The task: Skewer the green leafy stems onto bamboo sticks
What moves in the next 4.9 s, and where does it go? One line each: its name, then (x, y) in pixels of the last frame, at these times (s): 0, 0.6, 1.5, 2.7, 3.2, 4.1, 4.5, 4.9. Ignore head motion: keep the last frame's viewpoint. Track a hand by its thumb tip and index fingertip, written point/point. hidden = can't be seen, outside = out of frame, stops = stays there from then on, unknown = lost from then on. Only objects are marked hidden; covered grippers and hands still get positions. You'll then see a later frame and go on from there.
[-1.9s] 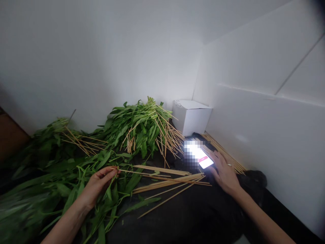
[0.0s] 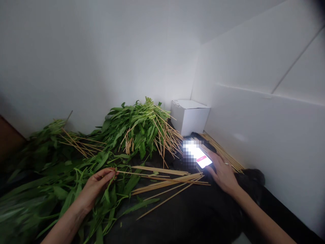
right hand: (207, 165)/(207, 153) (208, 165)/(207, 153) (208, 151)/(196, 145) (205, 153)/(194, 149) (205, 152)/(194, 148) (217, 161)/(205, 155) (216, 161)/(204, 157) (219, 161)/(207, 154)

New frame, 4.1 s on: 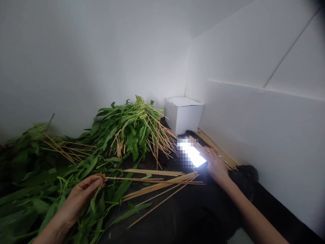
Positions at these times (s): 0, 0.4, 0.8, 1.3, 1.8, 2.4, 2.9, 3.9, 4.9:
smartphone with lit screen: (192, 155) (192, 155) (192, 155) (192, 155) (192, 155) (192, 152) (187, 149) (191, 145) (182, 145)
left hand: (104, 180)/(103, 177) (105, 181)/(103, 177) (104, 180)/(103, 176) (104, 180)/(103, 177) (103, 180)/(103, 177) (103, 177)/(104, 167) (105, 180)/(98, 161) (108, 183)/(110, 172) (163, 160)/(169, 155)
right hand: (211, 159)/(199, 154) (210, 160)/(199, 156) (213, 160)/(201, 153) (210, 159)/(197, 150) (144, 176)/(141, 174) (177, 162)/(177, 149) (187, 159)/(194, 141) (193, 154)/(201, 138) (181, 155)/(194, 137)

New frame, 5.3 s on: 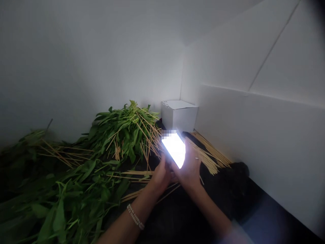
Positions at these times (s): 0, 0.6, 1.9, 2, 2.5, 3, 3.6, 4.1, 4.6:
smartphone with lit screen: (174, 148) (172, 161) stops
right hand: (175, 159)/(187, 141) (179, 164)/(186, 148) (180, 164)/(179, 152) (183, 165)/(182, 152) (181, 173)/(179, 159) (187, 171)/(184, 158) (188, 172)/(187, 156) (183, 174)/(188, 157) (181, 176)/(187, 157)

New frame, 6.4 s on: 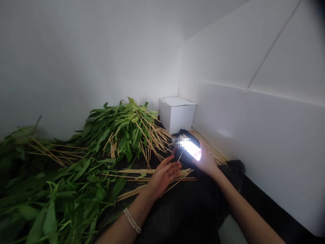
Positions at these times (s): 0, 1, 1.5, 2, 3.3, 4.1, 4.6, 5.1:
smartphone with lit screen: (189, 148) (190, 154) stops
bamboo skewer: (126, 177) (126, 177) (128, 176) (129, 180) (128, 178) (123, 173) (119, 169) (125, 157)
green leafy stem: hidden hidden hidden hidden hidden (74, 194) (83, 188) (99, 186)
left hand: (172, 164)/(174, 157) (44, 173)/(51, 174) (54, 184)/(51, 191) (58, 190)/(56, 194) (89, 185)/(94, 180) (61, 173)/(63, 169) (78, 173)/(80, 169) (100, 179)/(101, 181)
right hand: (194, 157)/(200, 141) (111, 175)/(109, 176) (119, 173)/(118, 178) (128, 198)/(126, 201) (119, 188)/(124, 187) (116, 176)/(117, 177) (115, 172)/(112, 170) (120, 161)/(117, 158)

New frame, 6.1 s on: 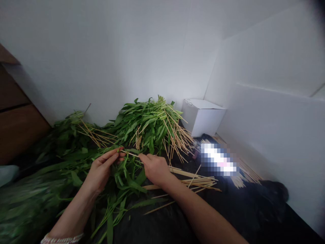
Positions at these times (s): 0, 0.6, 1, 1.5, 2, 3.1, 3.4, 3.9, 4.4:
bamboo skewer: (141, 157) (141, 159) (141, 159) (140, 162) stops
green leafy stem: (123, 169) (124, 169) (120, 172) (119, 174) (118, 173) (120, 174) (119, 175) stops
left hand: (121, 154)/(122, 149) (122, 154)/(123, 150) (118, 153)/(119, 150) (118, 154)/(120, 152) (119, 155)/(121, 152) (119, 155)/(121, 155) (120, 156)/(121, 156) (122, 157)/(125, 158) (125, 159)/(126, 160)

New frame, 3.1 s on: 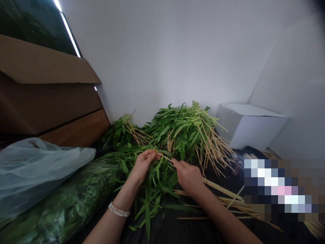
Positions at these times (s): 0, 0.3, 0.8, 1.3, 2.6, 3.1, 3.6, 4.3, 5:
green leafy stem: (157, 169) (157, 170) (157, 171) (157, 172) (162, 178) stops
green leafy stem: hidden hidden hidden hidden hidden (139, 165) (140, 164) (152, 165) (154, 167)
left hand: (158, 153)/(158, 153) (159, 153)/(158, 154) (160, 155)/(162, 156) (163, 157)/(163, 159) (170, 161)/(169, 161) (135, 155)/(139, 152) (138, 150)/(140, 148) (153, 150)/(154, 148) (156, 152)/(157, 150)

